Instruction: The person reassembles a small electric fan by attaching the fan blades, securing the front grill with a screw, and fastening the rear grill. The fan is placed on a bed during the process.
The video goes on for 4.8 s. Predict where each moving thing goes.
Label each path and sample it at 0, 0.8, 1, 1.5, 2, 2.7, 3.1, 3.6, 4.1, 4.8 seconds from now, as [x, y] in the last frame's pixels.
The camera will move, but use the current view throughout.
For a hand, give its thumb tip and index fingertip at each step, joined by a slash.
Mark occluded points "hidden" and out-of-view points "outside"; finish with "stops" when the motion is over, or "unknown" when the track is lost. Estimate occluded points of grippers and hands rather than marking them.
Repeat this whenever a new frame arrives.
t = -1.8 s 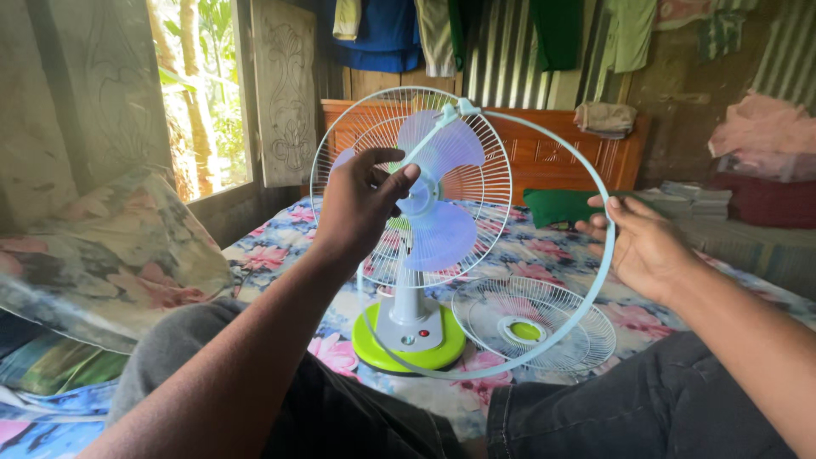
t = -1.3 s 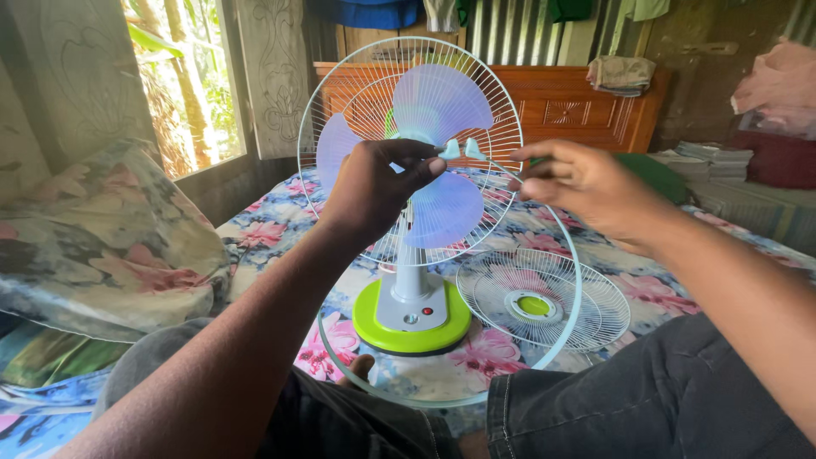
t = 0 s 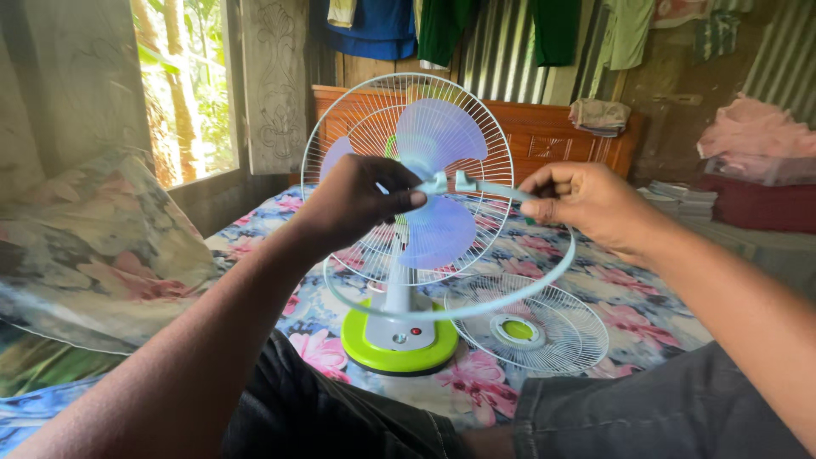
light blue plastic rim ring: [449, 251] [482, 284] [465, 274] [483, 284] [490, 304] [483, 317] [502, 310] [525, 311] [525, 319] [517, 312]
clear-handled screwdriver: [573, 392] [573, 392] [573, 392] [573, 392] [573, 392] [573, 392] [590, 388] [609, 315] [552, 345] [542, 340]
left hand: [423, 201]/[418, 195] [464, 296]/[457, 283] [465, 277]/[458, 267] [492, 287]/[488, 274] [497, 321]/[498, 312] [500, 368]/[496, 356] [488, 362]/[483, 359] [489, 320]/[486, 317] [487, 315]/[495, 315] [485, 312]/[487, 315]
right hand: [524, 211]/[518, 198] [541, 392]/[573, 408] [503, 438]/[541, 434] [576, 444]/[589, 458] [564, 432]/[572, 441] [591, 393]/[594, 395] [592, 385]/[601, 395] [613, 313]/[612, 337] [562, 347]/[560, 369] [554, 346]/[547, 366]

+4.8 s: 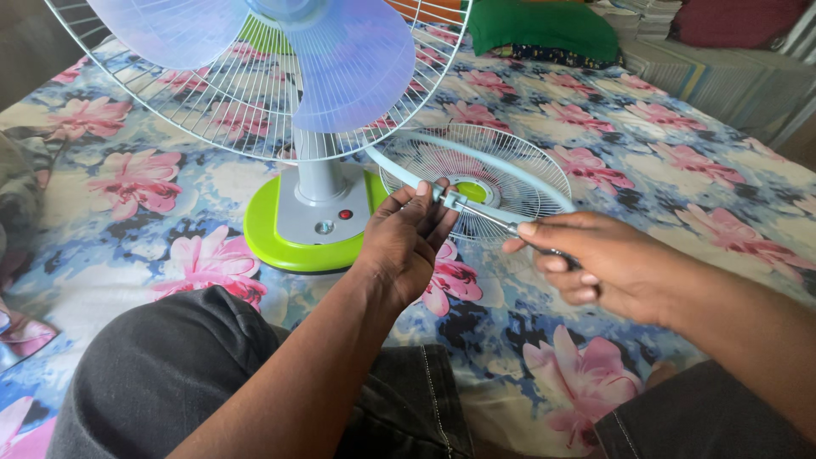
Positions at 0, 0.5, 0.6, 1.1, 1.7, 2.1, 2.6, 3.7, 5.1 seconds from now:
clear-handled screwdriver: [520, 232] [528, 236] [524, 236] [516, 234] [521, 244] [516, 251] [520, 232] [520, 238] [520, 240]
left hand: [422, 185]/[424, 189] [422, 183]/[425, 189] [422, 183]/[425, 187] [424, 181]/[426, 185] [430, 180]/[430, 180] [433, 182]/[435, 181] [436, 178]/[446, 178] [439, 179]/[449, 181] [440, 181]/[448, 184]
right hand: [526, 229]/[512, 256] [531, 227]/[509, 259] [529, 225]/[508, 258] [524, 239]/[516, 256] [520, 247]/[519, 258] [513, 253]/[511, 272] [518, 242]/[516, 257] [514, 246]/[520, 257] [515, 251]/[521, 260]

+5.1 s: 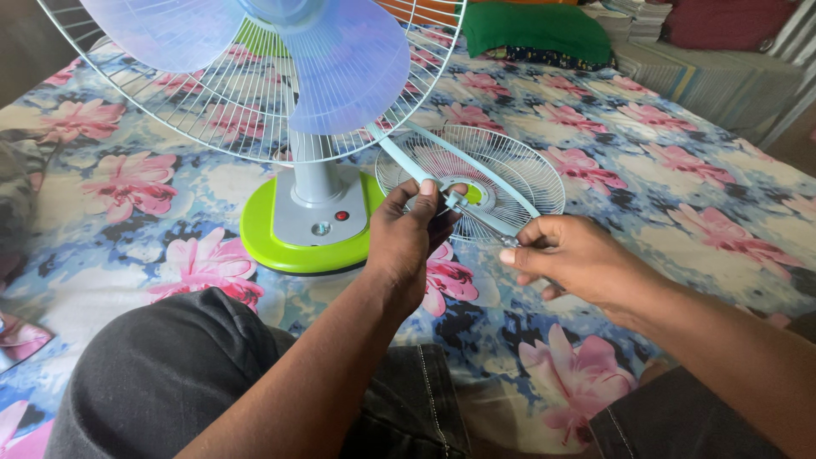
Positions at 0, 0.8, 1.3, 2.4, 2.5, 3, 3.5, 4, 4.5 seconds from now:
left hand: [431, 183]/[438, 187] [426, 181]/[434, 186] [418, 177]/[427, 183] [411, 176]/[422, 182] [412, 177]/[424, 181] [414, 178]/[427, 182] [417, 178]/[430, 182] [420, 177]/[433, 179] [418, 183]/[430, 188]
right hand: [506, 252]/[512, 261] [513, 235]/[514, 249] [506, 246]/[508, 250] [514, 233]/[513, 240] [515, 226]/[509, 240] [514, 228]/[510, 249] [517, 227]/[510, 247] [518, 221]/[520, 244] [519, 227]/[516, 245]

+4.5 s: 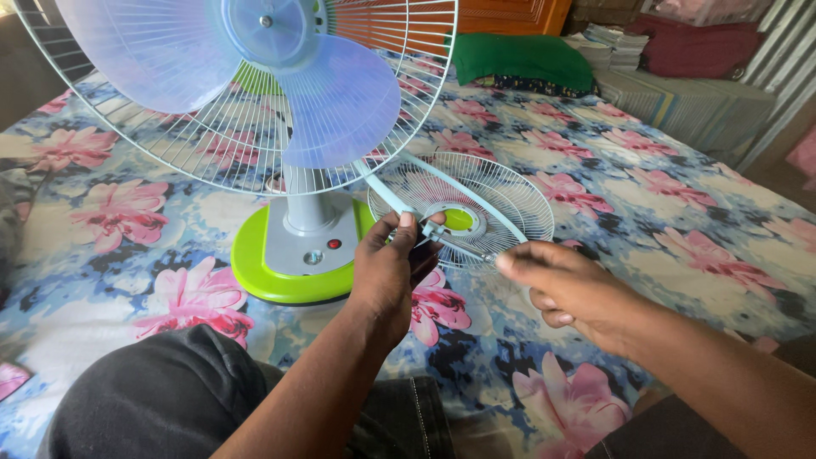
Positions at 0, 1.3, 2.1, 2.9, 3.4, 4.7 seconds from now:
light blue plastic rim ring: [441, 205] [439, 206] [446, 208] [449, 253] [452, 257] [431, 234]
clear-handled screwdriver: [490, 258] [489, 259] [497, 266] [505, 394] [505, 394] hidden
black blade lock knob: hidden hidden hidden hidden [581, 253] outside
left hand: [407, 215]/[420, 219] [412, 213]/[423, 215] [420, 219]/[431, 221] [453, 367]/[462, 353] [429, 322]/[409, 331] [223, 6]/outside
right hand: [507, 257]/[505, 274] [503, 253]/[499, 280] [503, 256]/[500, 289] [555, 283]/[556, 271] [571, 265]/[576, 247] outside/[279, 18]

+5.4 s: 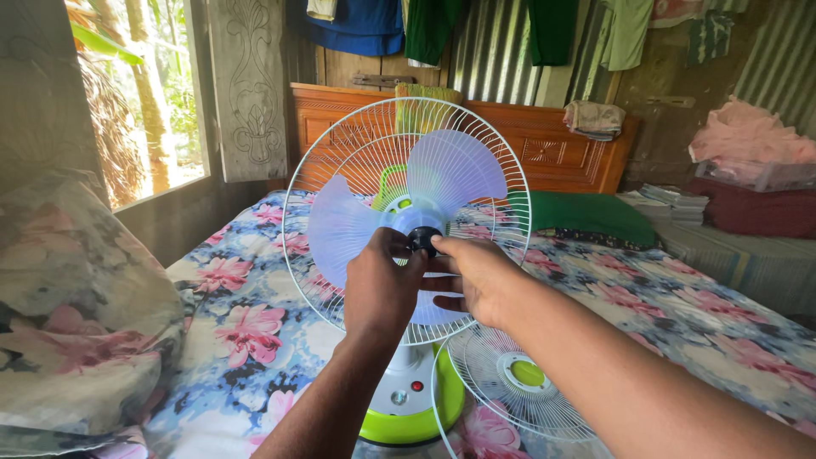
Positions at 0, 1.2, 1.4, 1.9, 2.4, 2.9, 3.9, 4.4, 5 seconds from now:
left hand: [422, 251]/[405, 246] [423, 263]/[405, 258] [433, 261]/[409, 232] [416, 230]/[415, 274] [405, 240]/[445, 264] [410, 239]/[449, 258] [422, 253]/[428, 267] [431, 291]/[405, 256] [431, 315]/[412, 284]
right hand: [437, 239]/[425, 250] [456, 234]/[443, 210] [457, 237]/[447, 211] [455, 245]/[447, 230] [465, 215]/[459, 203] [474, 265]/[464, 276] [441, 242]/[441, 231] [460, 239]/[454, 217] [460, 244]/[454, 224]

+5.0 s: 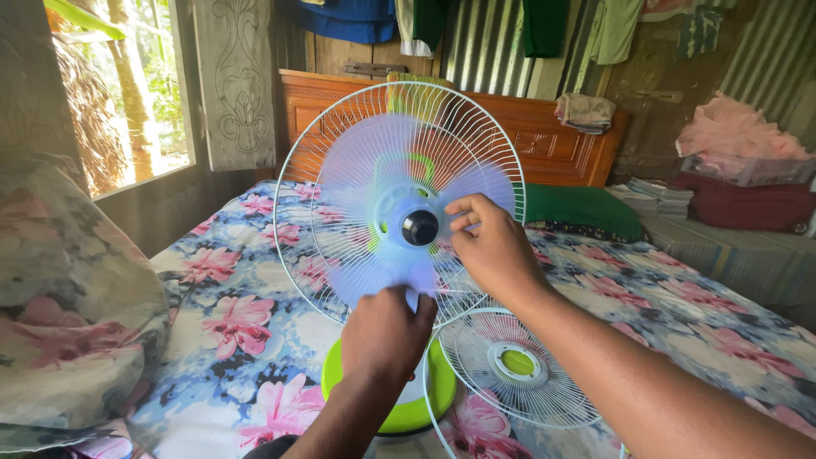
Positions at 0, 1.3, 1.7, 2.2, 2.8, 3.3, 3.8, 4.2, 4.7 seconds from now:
left hand: [426, 302]/[407, 271] [389, 222]/[388, 232] [393, 224]/[389, 235] [390, 227]/[390, 241] [389, 227]/[389, 240] [393, 226]/[391, 239] [392, 226]/[391, 237] [394, 225]/[390, 235] [394, 222]/[392, 230]
right hand: [457, 230]/[451, 210] [429, 223]/[458, 232] [427, 222]/[456, 239] [455, 225]/[441, 212] [442, 218]/[448, 239] [431, 221]/[434, 264] [423, 233]/[442, 258] [421, 234]/[445, 255] [436, 215]/[443, 258]

